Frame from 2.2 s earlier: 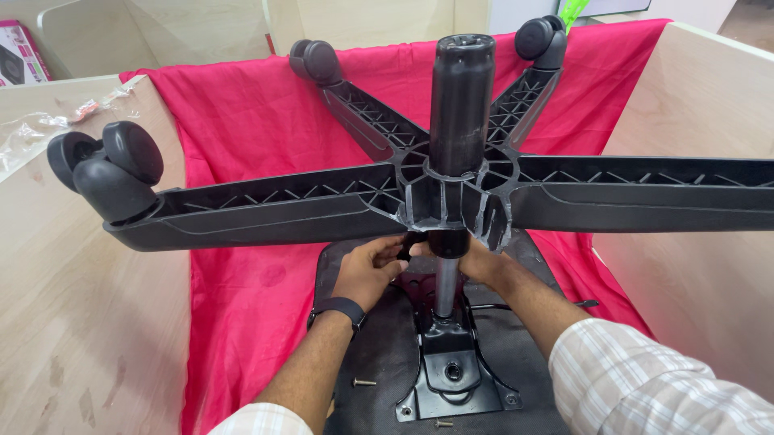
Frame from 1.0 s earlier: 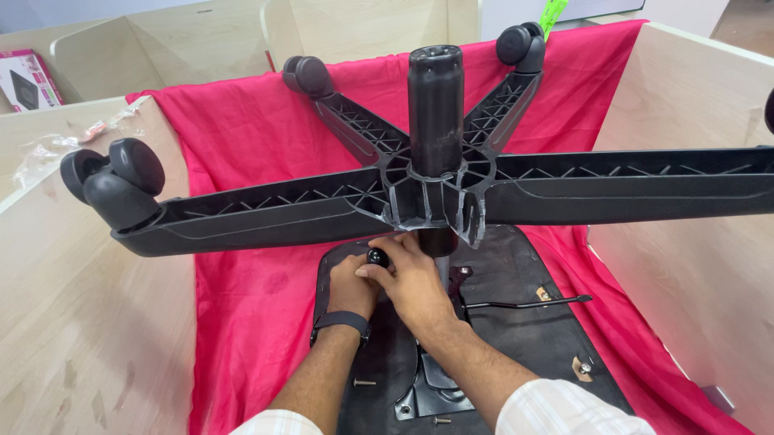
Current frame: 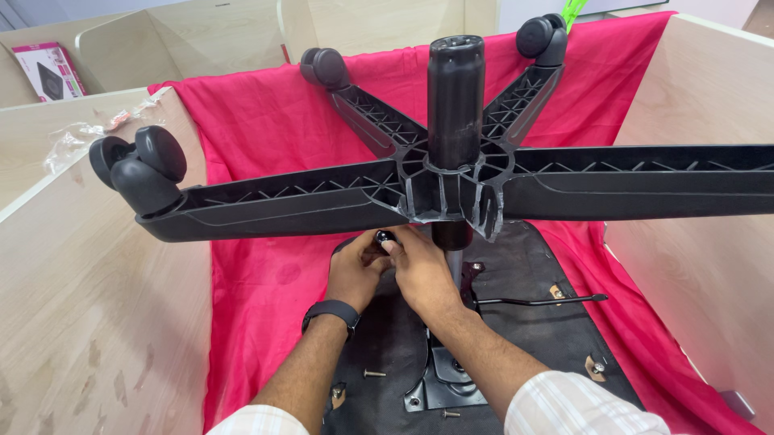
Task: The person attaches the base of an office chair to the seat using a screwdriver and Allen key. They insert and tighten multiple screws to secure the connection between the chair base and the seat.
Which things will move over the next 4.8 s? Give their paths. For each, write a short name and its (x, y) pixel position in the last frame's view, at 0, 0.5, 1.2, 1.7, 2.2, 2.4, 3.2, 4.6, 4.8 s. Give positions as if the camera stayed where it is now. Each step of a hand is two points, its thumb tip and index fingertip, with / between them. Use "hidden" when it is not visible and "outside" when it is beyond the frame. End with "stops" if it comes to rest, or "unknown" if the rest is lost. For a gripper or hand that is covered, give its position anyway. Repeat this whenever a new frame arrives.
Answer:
black-handled screwdriver: (383, 242) (384, 249) (378, 256) (378, 261) (376, 254) (379, 254) (377, 252) (384, 244) (381, 253)
left hand: (390, 260)/(388, 230) (394, 262)/(392, 241) (386, 263)/(389, 243) (392, 266)/(390, 246) (382, 268)/(384, 242) (390, 270)/(383, 232) (385, 261)/(381, 234) (384, 258)/(385, 248) (393, 262)/(390, 245)
right hand: (387, 240)/(386, 233) (397, 257)/(376, 228) (383, 264)/(376, 237) (398, 269)/(374, 244) (375, 259)/(374, 245) (395, 262)/(375, 237) (391, 255)/(378, 236) (381, 259)/(377, 236) (385, 263)/(379, 244)

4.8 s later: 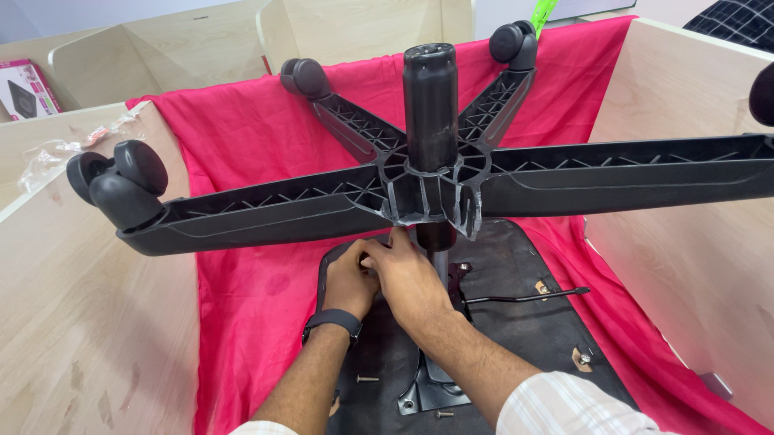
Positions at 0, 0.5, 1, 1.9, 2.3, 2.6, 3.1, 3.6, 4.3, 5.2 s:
right hand: (371, 266)/(364, 248) (367, 263)/(373, 247) (369, 264)/(377, 246) (403, 270)/(392, 253) (416, 292)/(403, 285) (416, 290)/(402, 283) (416, 290)/(403, 284) (371, 267)/(377, 235) (377, 263)/(373, 243) (377, 263)/(372, 231)

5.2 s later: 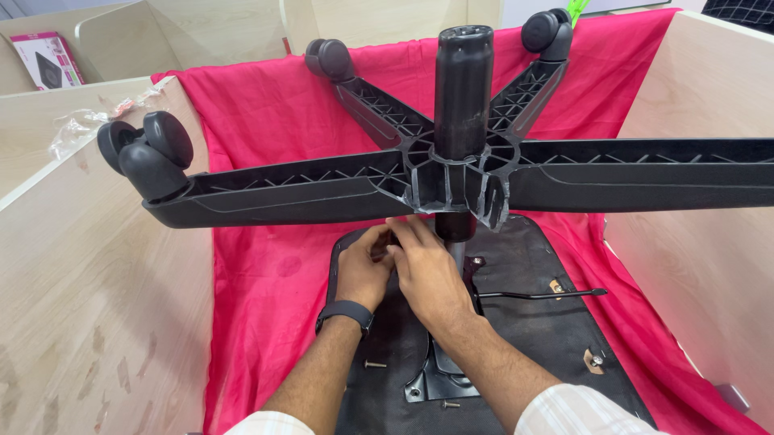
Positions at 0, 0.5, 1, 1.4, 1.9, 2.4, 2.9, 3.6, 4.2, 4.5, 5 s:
left hand: (392, 253)/(391, 226) (401, 260)/(394, 225) (404, 261)/(399, 217) (396, 258)/(392, 236) (399, 255)/(392, 229) (404, 254)/(390, 220) (400, 255)/(391, 233) (397, 257)/(394, 226) (400, 253)/(398, 229) (391, 252)/(387, 243) (397, 252)/(393, 229)
right hand: (397, 252)/(394, 219) (403, 254)/(386, 229) (404, 254)/(386, 231) (386, 247)/(391, 233) (398, 245)/(386, 227) (401, 252)/(390, 225) (405, 250)/(387, 224) (405, 253)/(388, 235) (404, 253)/(387, 233) (389, 247)/(395, 228) (403, 247)/(387, 229)

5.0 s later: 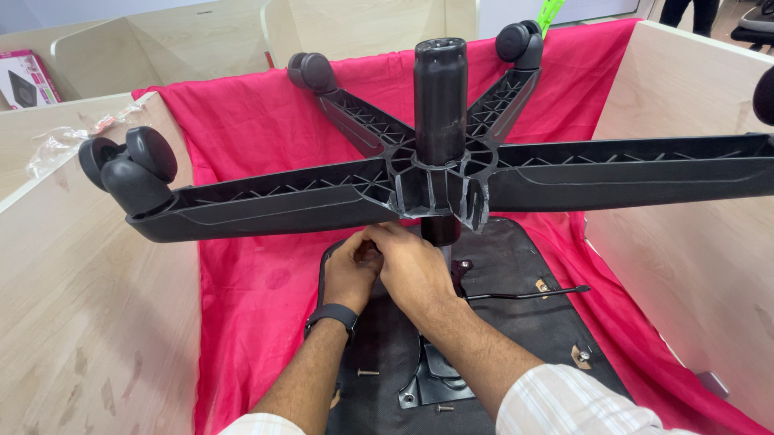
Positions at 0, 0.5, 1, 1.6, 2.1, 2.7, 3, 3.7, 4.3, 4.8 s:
right hand: (386, 251)/(370, 234) (396, 259)/(370, 225) (390, 257)/(365, 229) (376, 254)/(364, 236) (388, 256)/(366, 236) (388, 261)/(371, 230) (373, 245)/(382, 236) (367, 248)/(378, 234) (369, 251)/(378, 229) (384, 254)/(374, 233)

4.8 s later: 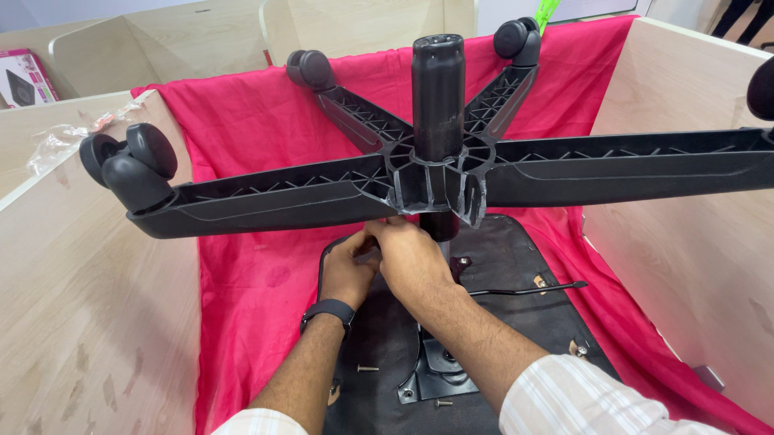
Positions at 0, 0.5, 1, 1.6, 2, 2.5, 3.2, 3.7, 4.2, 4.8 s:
left hand: (381, 254)/(377, 231) (386, 264)/(385, 230) (379, 251)/(377, 235) (379, 245)/(373, 234) (383, 246)/(376, 234) (384, 248)/(378, 236) (382, 259)/(380, 242) (382, 257)/(387, 244) stops
right hand: (383, 251)/(372, 230) (388, 263)/(375, 241) (383, 234)/(377, 216) (468, 243)/(453, 244) (473, 233)/(461, 228) (474, 231)/(471, 224) (367, 246)/(375, 233) (379, 249)/(382, 225) (377, 240)/(381, 228) (376, 242)/(383, 224)

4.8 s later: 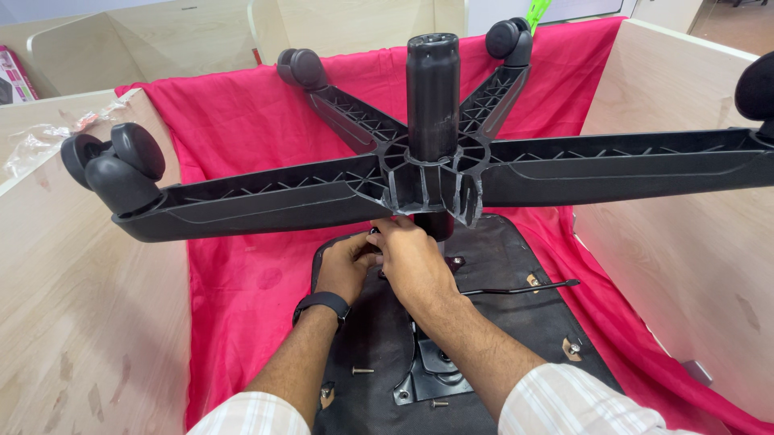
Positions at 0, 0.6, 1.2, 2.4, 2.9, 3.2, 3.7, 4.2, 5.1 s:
black-handled screwdriver: (374, 238) (373, 240) (363, 244) (358, 248) (352, 244) (353, 251) (361, 242) stops
left hand: (376, 254)/(384, 243) (378, 256)/(378, 246) (374, 253)/(372, 236) (366, 256)/(364, 254) (362, 250)/(359, 240) (362, 251)/(361, 248) (368, 253)/(367, 245) (368, 258)/(370, 247) (380, 260)/(370, 240)
right hand: (373, 243)/(379, 225) (368, 239)/(377, 226) (367, 248)/(368, 229) (368, 251)/(354, 231) (355, 248)/(354, 234) (354, 245)/(345, 229) (369, 245)/(361, 231) (373, 251)/(359, 235) (371, 252)/(358, 231)

